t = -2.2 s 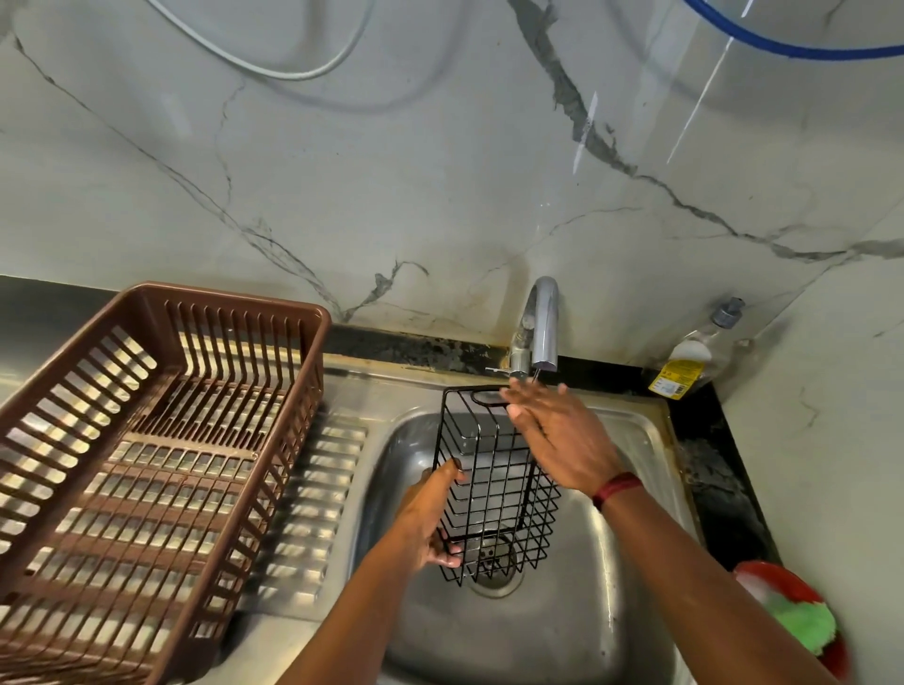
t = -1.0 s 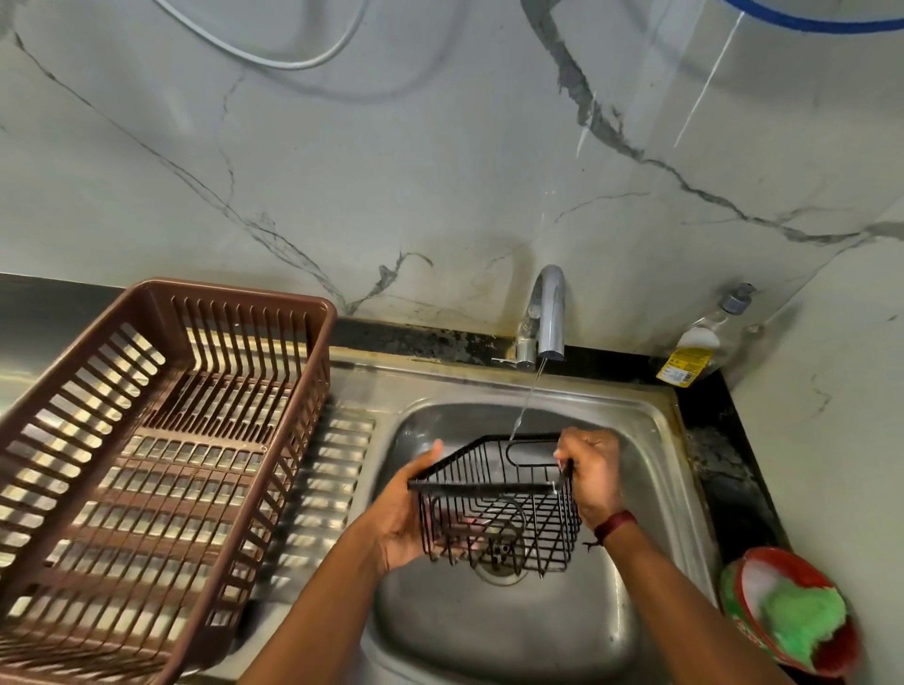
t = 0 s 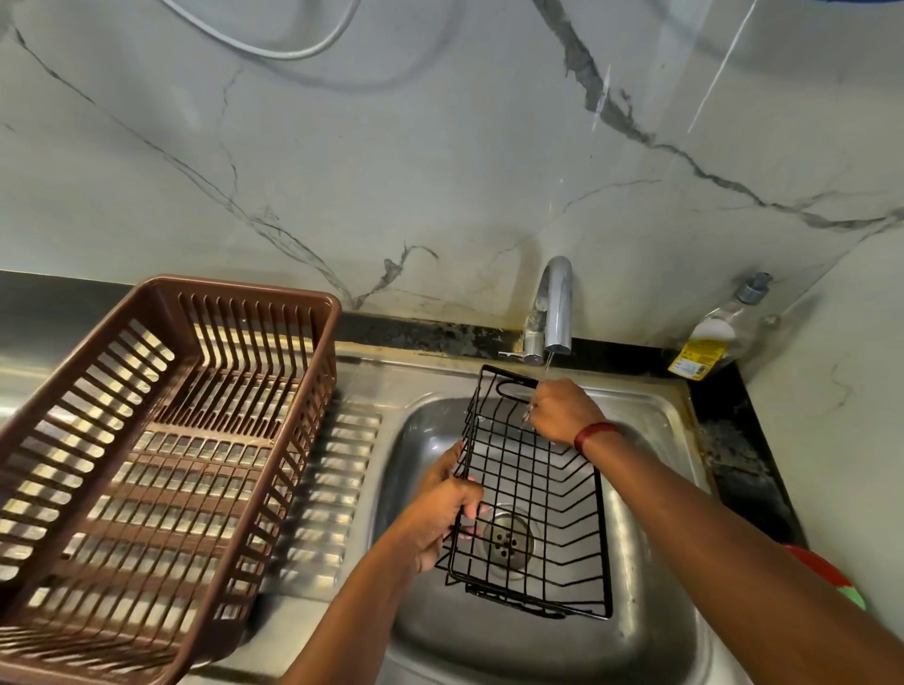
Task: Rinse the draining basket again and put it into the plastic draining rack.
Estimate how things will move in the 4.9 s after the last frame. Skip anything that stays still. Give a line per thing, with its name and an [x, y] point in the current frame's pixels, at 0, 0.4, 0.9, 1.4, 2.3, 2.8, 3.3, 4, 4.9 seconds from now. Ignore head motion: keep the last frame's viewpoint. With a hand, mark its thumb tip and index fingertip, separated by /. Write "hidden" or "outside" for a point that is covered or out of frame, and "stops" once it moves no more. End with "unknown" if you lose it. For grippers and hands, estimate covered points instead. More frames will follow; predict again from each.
black wire draining basket: [531, 497] [538, 501] [545, 493] [551, 498] [512, 480] [527, 474] [530, 448] [539, 451] [530, 450]
left hand: [481, 521]/[478, 448] [488, 525]/[483, 448] [488, 523]/[484, 445] [496, 526]/[488, 444] [409, 437]/[437, 439] [461, 489]/[457, 457] [459, 456]/[460, 447] [467, 455]/[472, 449] [458, 457]/[461, 446]
right hand: [530, 408]/[533, 418] [525, 410]/[526, 423] [513, 402]/[510, 407] [510, 400]/[505, 410] [578, 382]/[582, 414] [553, 427]/[541, 428] [524, 407]/[518, 416] [532, 409]/[533, 419] [536, 402]/[528, 413]

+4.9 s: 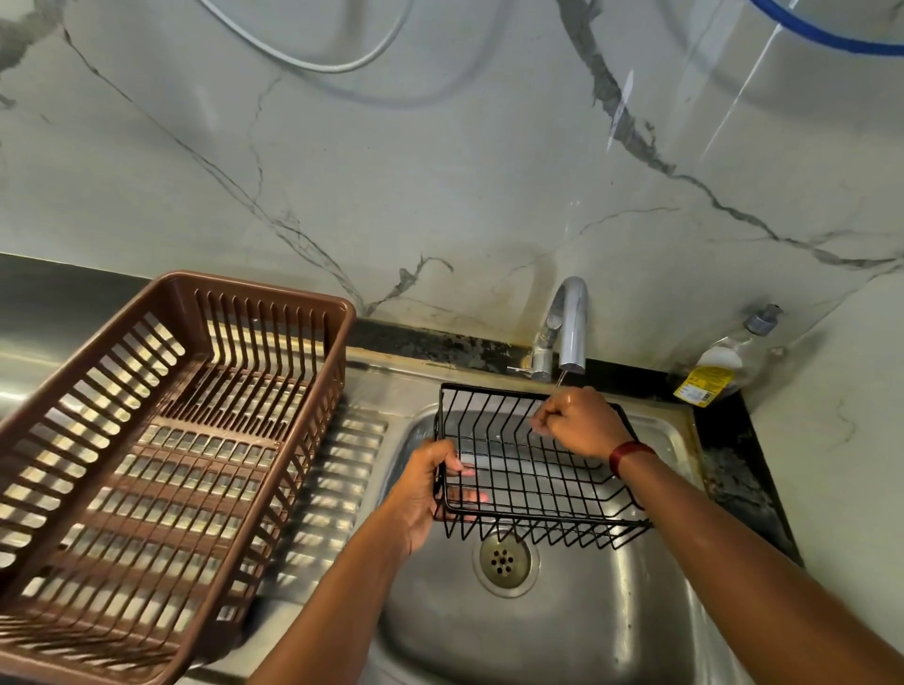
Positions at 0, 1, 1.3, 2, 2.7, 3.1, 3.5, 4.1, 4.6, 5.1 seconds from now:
black wire draining basket: [537, 466] [527, 468] [532, 470] [531, 471] [537, 514] [549, 511] [568, 516] [566, 509] stops
left hand: [466, 469]/[468, 459] [458, 476]/[461, 461] [460, 470]/[463, 458] [457, 455]/[466, 457] [491, 504]/[469, 478] [522, 531]/[487, 488] [525, 538]/[499, 486] [521, 528]/[500, 480] [514, 511]/[505, 478] [519, 521]/[509, 479]
right hand: [544, 419]/[535, 429] [543, 407]/[542, 422] [551, 411]/[553, 434] [553, 402]/[554, 392] [564, 425]/[571, 458] [560, 426]/[550, 418] [542, 422]/[537, 434] [530, 409]/[534, 419] [521, 394]/[531, 403] [507, 399]/[504, 411]

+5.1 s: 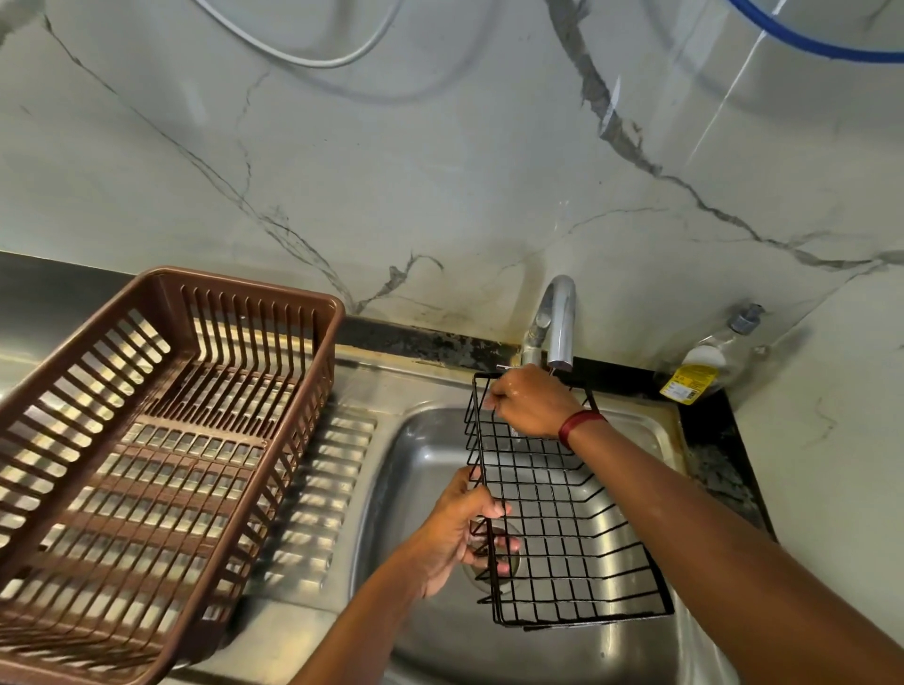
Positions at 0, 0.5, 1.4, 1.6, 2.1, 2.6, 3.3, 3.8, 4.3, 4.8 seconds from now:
black wire draining basket: [559, 504] [536, 498] [508, 483] [509, 474] [525, 461] [529, 452] [556, 466] [575, 484] [559, 502] [547, 502]
left hand: [508, 517]/[498, 476] [486, 507]/[474, 463] [465, 511]/[420, 474] [444, 509]/[431, 462] [440, 467]/[461, 454] [447, 457]/[464, 439] [476, 461]/[483, 454] [498, 473]/[492, 458] [474, 464]/[475, 463] [454, 443]/[461, 454]
right hand: [496, 397]/[494, 409] [537, 392]/[532, 381] [596, 425]/[592, 447] [591, 428]/[597, 420] [518, 414]/[507, 416] [545, 407]/[547, 426] [504, 399]/[493, 410] [499, 401]/[488, 412] [551, 412]/[556, 412] [576, 426]/[581, 459]

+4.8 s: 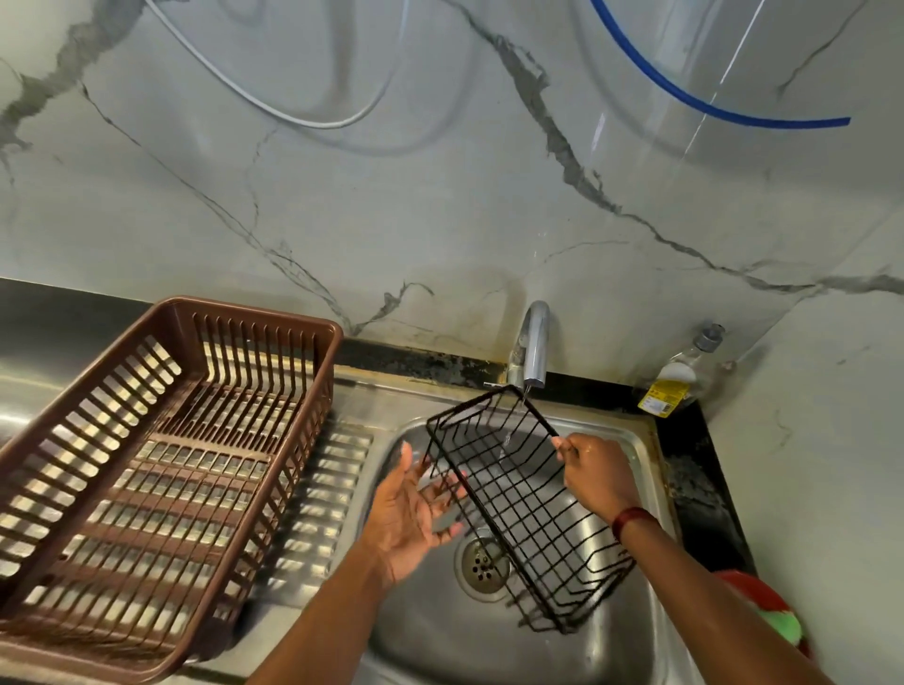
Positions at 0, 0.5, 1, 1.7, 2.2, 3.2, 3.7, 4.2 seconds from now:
black wire draining basket: [528, 508] [524, 519] [535, 523] [526, 513] [510, 493] [479, 479] [492, 489] [500, 488]
left hand: [440, 454]/[449, 465] [500, 543]/[453, 481] [504, 546]/[458, 475] [489, 535]/[453, 454] [482, 525]/[444, 443] [466, 521]/[400, 453] [362, 419]/[397, 446] [432, 488]/[419, 477]
right hand: [554, 438]/[559, 469] [543, 452]/[538, 435] [482, 425]/[481, 435] [506, 428]/[512, 425] [478, 463]/[498, 420] [549, 525]/[571, 493] [581, 497]/[569, 484] [511, 451]/[527, 415]

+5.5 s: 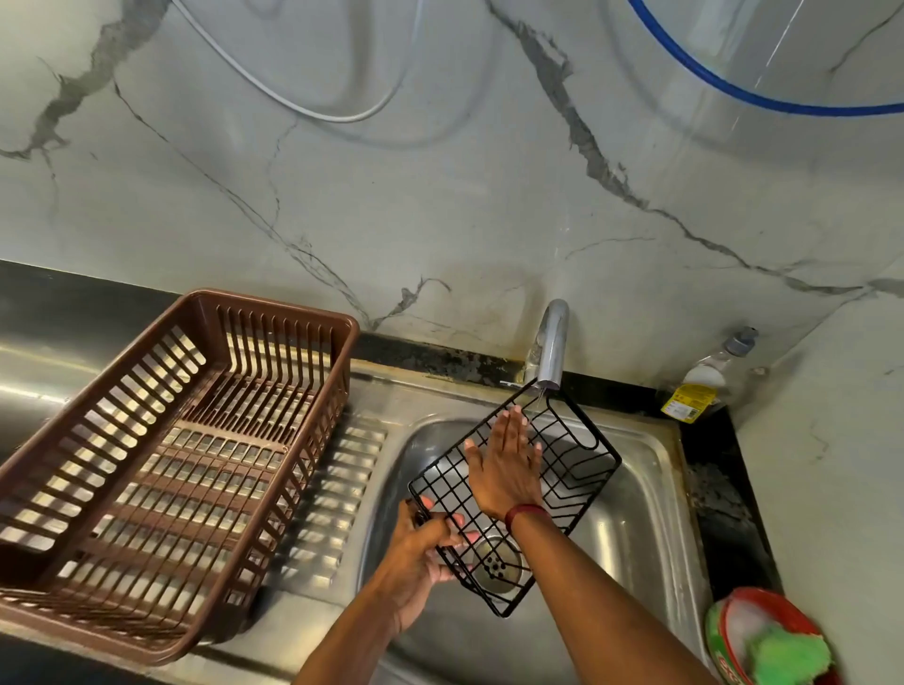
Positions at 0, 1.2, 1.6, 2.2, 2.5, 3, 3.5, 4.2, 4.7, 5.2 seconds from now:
black wire draining basket: [516, 491] [485, 509] [460, 495] [461, 490] [466, 491] [494, 512] [496, 552] [480, 580] [375, 519] [182, 437]
left hand: [470, 534]/[441, 495] [484, 491]/[452, 498] [449, 489]/[444, 501] [456, 481]/[445, 493] [469, 482]/[443, 492] [505, 521]/[469, 483] [492, 574]/[520, 485] [457, 642]/[518, 561] [307, 600]/[393, 554] [100, 546]/[177, 491]
right hand: [474, 441]/[510, 414] [547, 496]/[518, 513] [556, 400]/[554, 387] [517, 376]/[523, 382] [532, 390]/[533, 385] [583, 479]/[570, 464] [559, 512]/[554, 528] [551, 614]/[530, 587] [431, 528]/[436, 508] [188, 464]/[269, 420]

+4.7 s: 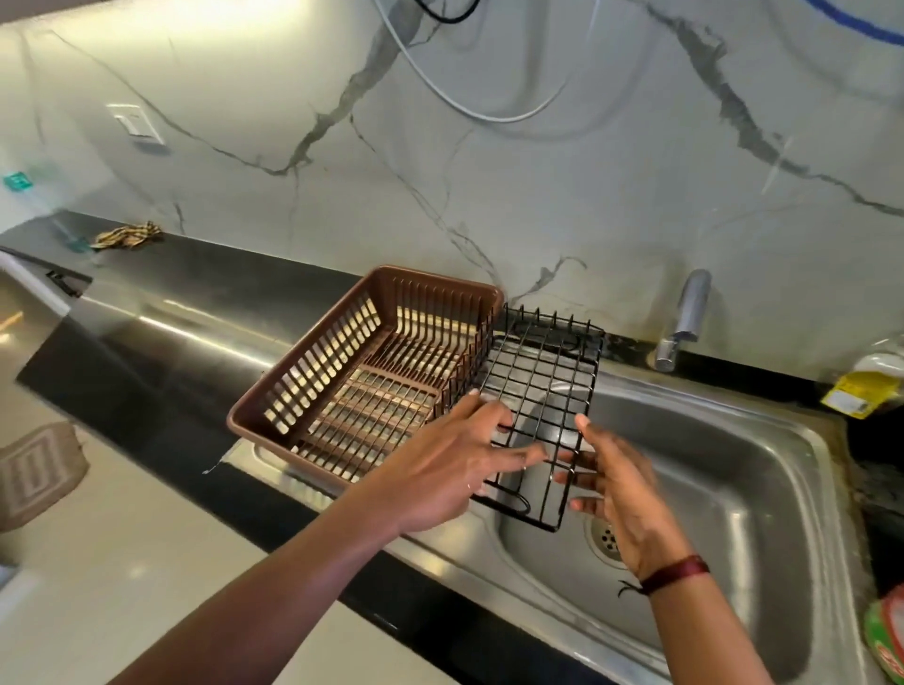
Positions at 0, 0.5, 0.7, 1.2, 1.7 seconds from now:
black wire draining basket: [525, 412] [392, 343] [354, 341] [354, 364] [355, 375]
left hand: [473, 461]/[540, 436] [336, 412]/[389, 376] [310, 406]/[355, 371] [323, 396]/[360, 379] [332, 409]/[346, 408]
right hand: [573, 418]/[571, 423] [402, 352]/[444, 342] [364, 350]/[394, 342] [370, 374]/[399, 369] [377, 398]/[408, 381]

